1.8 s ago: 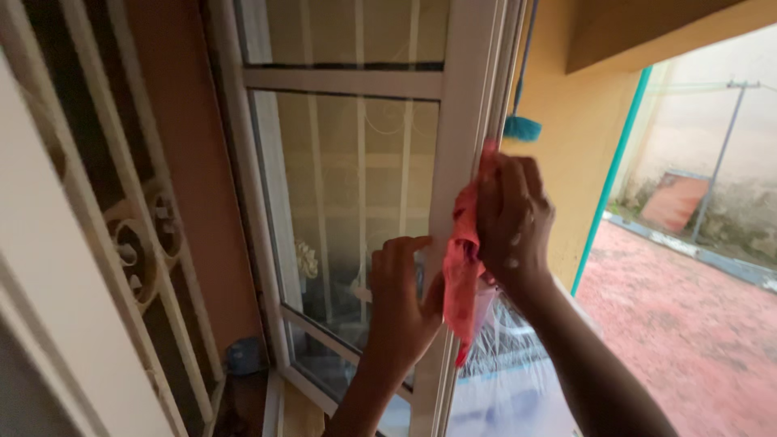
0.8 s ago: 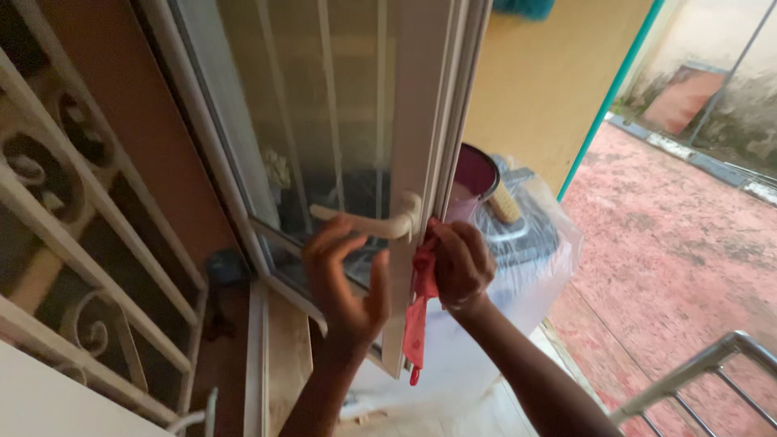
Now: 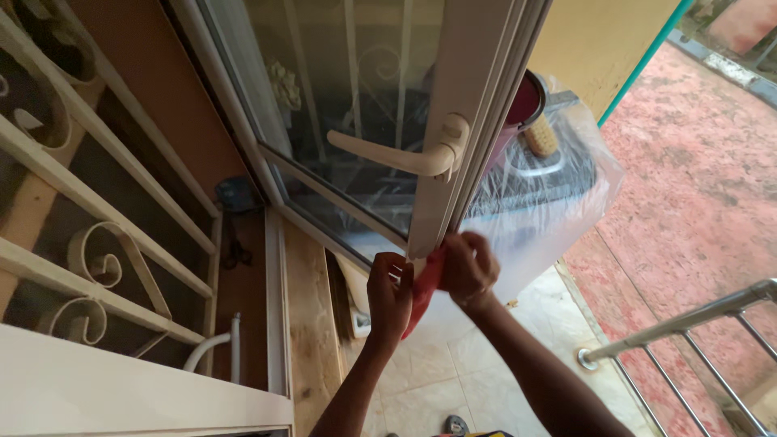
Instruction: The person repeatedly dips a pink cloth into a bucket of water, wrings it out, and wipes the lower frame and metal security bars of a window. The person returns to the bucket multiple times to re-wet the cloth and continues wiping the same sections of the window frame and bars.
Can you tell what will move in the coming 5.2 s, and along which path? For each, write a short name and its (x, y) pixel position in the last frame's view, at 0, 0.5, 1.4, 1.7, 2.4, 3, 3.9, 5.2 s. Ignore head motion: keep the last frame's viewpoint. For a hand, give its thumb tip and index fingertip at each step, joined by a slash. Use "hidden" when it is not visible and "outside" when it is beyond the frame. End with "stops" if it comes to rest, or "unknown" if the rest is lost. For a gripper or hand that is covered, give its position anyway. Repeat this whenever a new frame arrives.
pink cloth: (425, 285) (415, 352) (415, 352) (415, 352) (415, 352) (399, 384) (479, 372) (584, 41)
left hand: (409, 265)/(404, 264) (393, 298)/(382, 299) (397, 348)/(395, 350) (412, 369)/(409, 377) (412, 411)/(408, 415) (422, 414)/(418, 418) (450, 393)/(438, 386) (556, 21)/(539, 21)
right hand: (437, 246)/(448, 237) (443, 297)/(442, 292) (464, 333)/(469, 329) (469, 342)/(475, 335) (427, 386)/(429, 384) (410, 397)/(403, 394) (466, 366)/(462, 374) outside

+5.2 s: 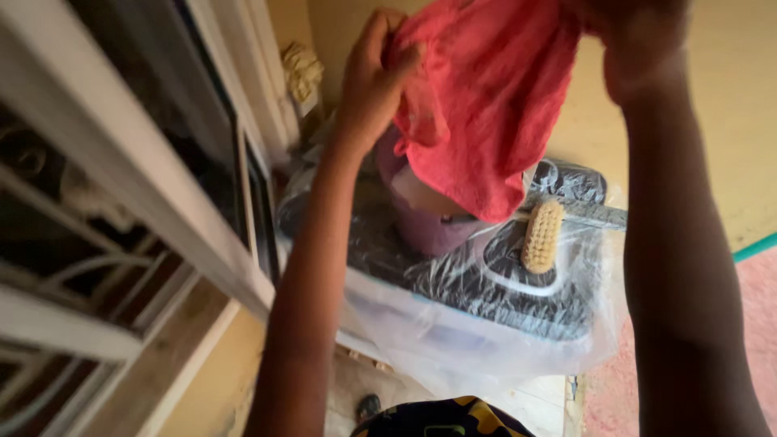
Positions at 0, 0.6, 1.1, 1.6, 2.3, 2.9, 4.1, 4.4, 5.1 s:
pink cloth: (483, 97) (435, 196) (447, 195) (446, 146) (432, 164) (456, 93) (465, 110) (468, 100) (451, 117)
left hand: (424, 47)/(412, 41) (424, 179)/(423, 181) (418, 181)/(417, 183) (417, 140)/(421, 141) (417, 154)/(419, 149) (455, 153)/(460, 134) (452, 152)/(444, 122) (443, 155)/(430, 162) (443, 88)/(459, 112)
right hand: (597, 2)/outside (438, 203)/(425, 201) (438, 203)/(422, 194) (450, 120)/(446, 117) (439, 192)/(433, 185) (471, 53)/(470, 49) (472, 106)/(464, 99) (487, 94)/(477, 88) (462, 129)/(465, 106)

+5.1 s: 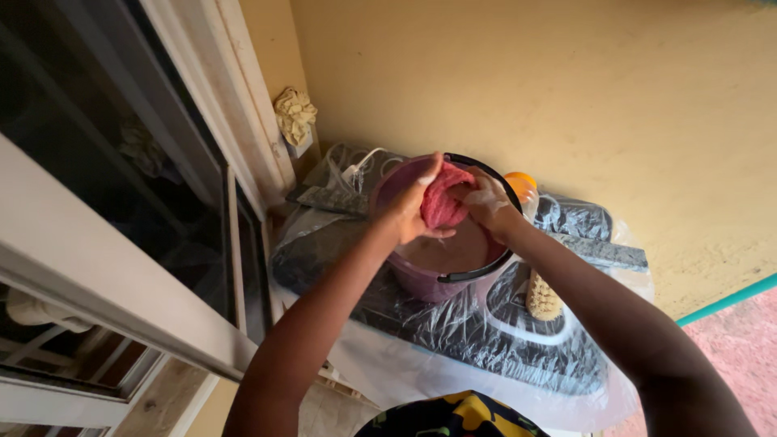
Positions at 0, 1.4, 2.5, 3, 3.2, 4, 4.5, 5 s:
pink cloth: (444, 197) (444, 227) (442, 221) (448, 214) (450, 217) (421, 218) (427, 228) (451, 205)
left hand: (433, 161)/(454, 181) (442, 237)/(436, 239) (451, 229)/(443, 227) (443, 214)/(434, 203) (445, 205)/(436, 198) (443, 218)/(425, 217) (439, 225)/(433, 229) (450, 197)/(442, 194)
right hand: (459, 199)/(461, 171) (452, 228)/(436, 206) (450, 215)/(436, 189) (453, 233)/(441, 200) (450, 220)/(446, 207) (460, 219)/(428, 187) (439, 204)/(435, 193) (447, 210)/(442, 197)

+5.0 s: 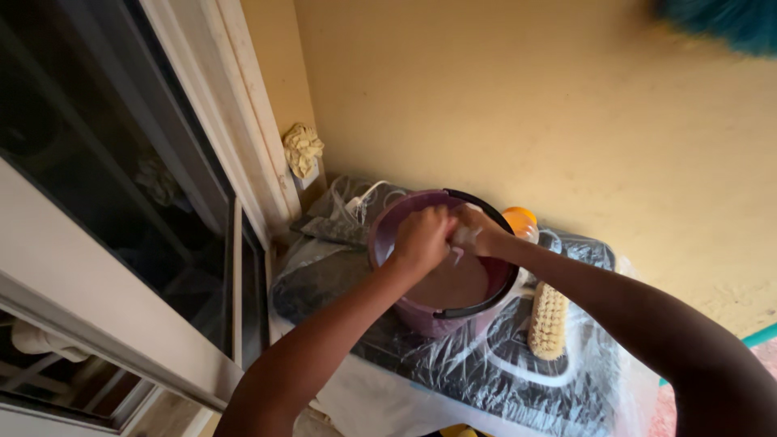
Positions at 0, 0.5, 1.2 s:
pink cloth: (454, 233) (440, 221) (442, 238)
left hand: (452, 226)/(444, 223) (443, 230)/(437, 239) (445, 247)/(438, 240)
right hand: (451, 238)/(446, 225) (461, 246)/(445, 209) (446, 239)/(445, 228)

